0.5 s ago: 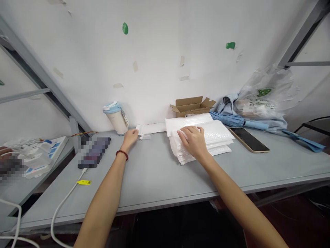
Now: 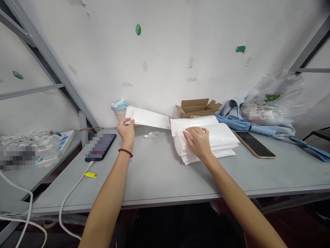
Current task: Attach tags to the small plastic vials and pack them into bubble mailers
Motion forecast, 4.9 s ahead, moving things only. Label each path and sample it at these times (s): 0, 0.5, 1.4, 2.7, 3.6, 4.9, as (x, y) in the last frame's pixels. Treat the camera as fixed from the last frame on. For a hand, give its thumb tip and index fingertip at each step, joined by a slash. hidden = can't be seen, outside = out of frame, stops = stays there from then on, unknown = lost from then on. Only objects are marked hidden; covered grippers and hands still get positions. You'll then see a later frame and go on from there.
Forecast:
white bubble mailer: (148, 118) (164, 111) (198, 136) (203, 139) (203, 140) (205, 141)
small plastic vial with white tag: (154, 133) (154, 133) (154, 133) (154, 132) (156, 125) (169, 137)
left hand: (134, 120)/(132, 119) (143, 119)/(138, 118) (177, 140)/(175, 142) (153, 131)/(153, 134) (154, 125)/(151, 126) (171, 136)/(174, 137)
right hand: (185, 132)/(185, 133) (184, 134)/(182, 126) (175, 144)/(179, 123) (180, 138)/(185, 123) (178, 138)/(184, 125) (178, 139)/(182, 127)

